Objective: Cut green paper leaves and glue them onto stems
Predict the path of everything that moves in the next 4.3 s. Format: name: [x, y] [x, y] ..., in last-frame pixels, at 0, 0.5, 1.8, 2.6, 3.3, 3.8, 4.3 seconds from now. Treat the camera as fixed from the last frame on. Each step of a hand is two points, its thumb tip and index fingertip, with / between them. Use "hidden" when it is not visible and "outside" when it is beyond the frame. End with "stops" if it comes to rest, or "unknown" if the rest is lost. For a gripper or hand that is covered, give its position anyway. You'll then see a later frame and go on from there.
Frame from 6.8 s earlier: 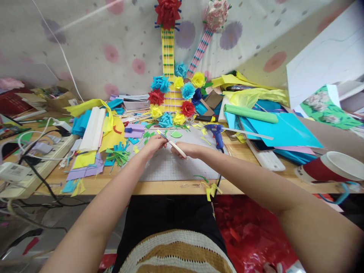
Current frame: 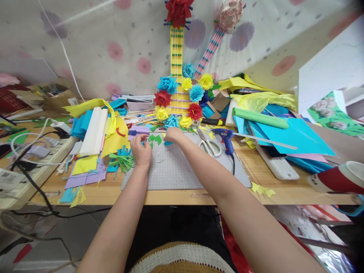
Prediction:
blue paper petal: [168, 143] [168, 143] [168, 143] [169, 142] [169, 143] [154, 120] hidden
left hand: [144, 144]/[148, 137] [160, 140]/[159, 142] [142, 124]/[136, 125] [166, 144]/[165, 142] [165, 145]/[166, 142] [159, 126]/[153, 123] unknown
right hand: [165, 140]/[166, 136] [179, 138]/[178, 135] [185, 137]/[183, 135] stops

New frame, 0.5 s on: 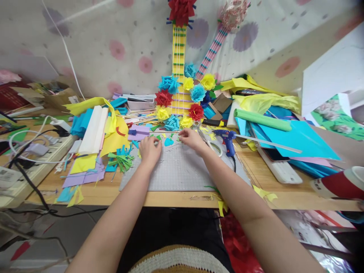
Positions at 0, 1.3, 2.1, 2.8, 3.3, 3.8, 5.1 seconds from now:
blue paper petal: [168, 142] [168, 142] [169, 143] [169, 143] [154, 120] hidden [144, 120]
left hand: [160, 141]/[159, 142] [143, 124]/[137, 124] [166, 144]/[165, 142] [166, 145]/[166, 143] [159, 126]/[153, 122] unknown
right hand: [180, 138]/[179, 136] [186, 138]/[184, 136] [185, 138]/[183, 137] [185, 138]/[183, 136] [186, 137]/[184, 135] [186, 136]/[184, 135] [190, 136]/[187, 133]

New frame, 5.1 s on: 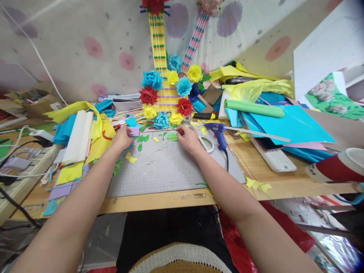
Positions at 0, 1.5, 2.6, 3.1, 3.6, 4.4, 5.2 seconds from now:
small green paper leaf: hidden hidden hidden hidden hidden [171, 138] [165, 143]
left hand: [133, 140]/[131, 133] [129, 136]/[134, 129] [143, 129]/[145, 127] [164, 140]/[163, 141] [162, 141]/[162, 141] [158, 141]/[157, 140] [166, 141]/[162, 141]
right hand: [178, 134]/[175, 131] [178, 133]/[175, 131] [175, 142]/[172, 141] [176, 139]/[176, 140] [206, 140]/[213, 143] [178, 138]/[173, 134] [190, 143]/[194, 145]

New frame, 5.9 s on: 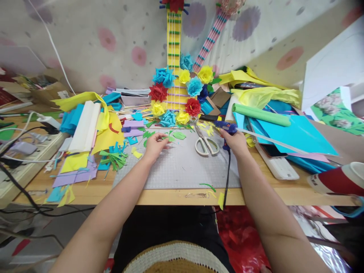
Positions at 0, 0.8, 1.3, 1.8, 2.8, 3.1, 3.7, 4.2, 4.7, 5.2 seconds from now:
blue hot glue gun: [227, 128] [193, 138] [192, 139] [192, 138] [191, 139] [196, 139] [220, 129] [221, 132] stops
thin paper stem: hidden hidden hidden hidden hidden hidden hidden [165, 138] [177, 131] [180, 139]
left hand: [171, 138]/[167, 137] [166, 138]/[164, 136] [167, 138]/[165, 136] [167, 138]/[164, 136] [167, 138]/[164, 136] [165, 136]/[163, 135] [171, 139]/[166, 136] [174, 144]/[165, 136] [175, 145]/[168, 136] [173, 139]/[167, 139]
right hand: [219, 129]/[222, 133] [186, 143]/[188, 140] [184, 144]/[187, 143] [183, 144]/[187, 143] [183, 144]/[187, 144] [189, 144]/[191, 144] [212, 134]/[218, 133] [197, 143]/[203, 146] [179, 131]/[181, 133] [184, 138]/[186, 138]

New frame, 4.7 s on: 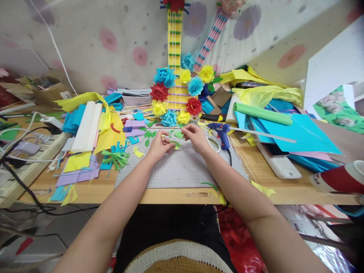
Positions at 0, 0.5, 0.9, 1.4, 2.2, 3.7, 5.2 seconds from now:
small green paper leaf: [176, 144] [173, 139] [173, 139] [173, 139] [173, 141] [171, 143] [149, 136]
thin paper stem: [179, 130] [181, 139] [179, 139] [178, 139] [176, 139] [175, 139] hidden
left hand: [177, 144]/[169, 136] [174, 139]/[168, 138] [174, 139]/[168, 138] [175, 139]/[169, 138] [176, 138]/[173, 139] [173, 133]/[175, 140] [150, 133]/[152, 130]
right hand: [181, 130]/[183, 133] [186, 137]/[187, 138] [182, 137]/[184, 139] [181, 137]/[183, 139] [179, 138]/[181, 139] [178, 139]/[180, 141] [180, 141]/[181, 141]

